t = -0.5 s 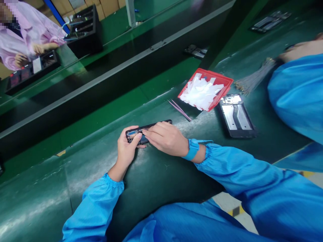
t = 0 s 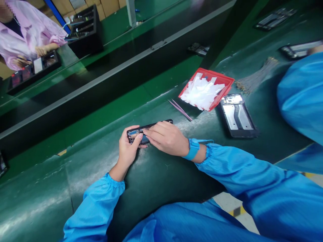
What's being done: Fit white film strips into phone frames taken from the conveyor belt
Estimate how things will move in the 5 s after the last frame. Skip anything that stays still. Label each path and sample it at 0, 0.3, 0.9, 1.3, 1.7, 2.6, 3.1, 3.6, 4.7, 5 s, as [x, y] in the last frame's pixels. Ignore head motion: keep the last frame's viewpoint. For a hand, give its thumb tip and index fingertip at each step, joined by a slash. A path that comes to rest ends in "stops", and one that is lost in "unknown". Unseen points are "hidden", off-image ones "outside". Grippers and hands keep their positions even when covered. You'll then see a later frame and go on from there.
black phone frame with flex cable: [149, 132] [149, 132] [143, 129] [144, 126] [150, 129] [148, 135] [146, 146] [145, 147] [136, 121] [121, 114]
left hand: [143, 134]/[137, 127] [142, 134]/[137, 127] [134, 130]/[130, 125] [132, 129]/[127, 124] [140, 138]/[132, 131] [136, 130]/[130, 127] [146, 137]/[140, 128] [144, 137]/[139, 130] [138, 132]/[140, 131] [124, 123]/[124, 126]
right hand: [148, 135]/[143, 133] [148, 136]/[142, 134] [150, 132]/[143, 129] [155, 120]/[152, 111] [144, 131]/[150, 111] [151, 127]/[144, 123] [145, 136]/[143, 128] [146, 137]/[139, 126] [146, 127]/[142, 121] [142, 133]/[141, 122]

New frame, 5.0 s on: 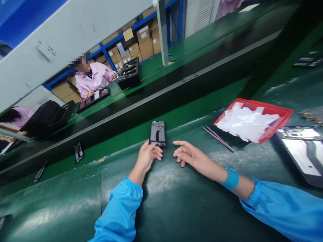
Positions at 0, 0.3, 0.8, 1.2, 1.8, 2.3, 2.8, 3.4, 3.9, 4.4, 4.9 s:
black phone frame with flex cable: [158, 133] [143, 126] stops
black phone frame with flex cable: [79, 152] [79, 152] [79, 152] [79, 152] [84, 151] [135, 134] [186, 135] [182, 149] [170, 142] [170, 142] [165, 143]
white film strip: hidden hidden hidden hidden hidden hidden hidden [185, 161] [186, 153] [187, 145] [184, 162]
left hand: [157, 141]/[155, 144] [146, 138]/[142, 135] [148, 140]/[148, 135] [148, 140]/[149, 138] [93, 151]/[80, 154] [131, 142]/[122, 134] [181, 160]/[166, 143] [175, 157]/[174, 149] [165, 148]/[165, 144] [165, 148]/[162, 142] [164, 149]/[162, 141]
right hand: [174, 153]/[173, 143] [173, 158]/[172, 152] [176, 166]/[171, 168] [174, 173]/[166, 155] [173, 173]/[165, 154] [174, 161]/[168, 150] [180, 145]/[179, 141] [181, 153]/[187, 149] [177, 157]/[174, 158] [194, 138]/[193, 142] [186, 153]/[175, 148]

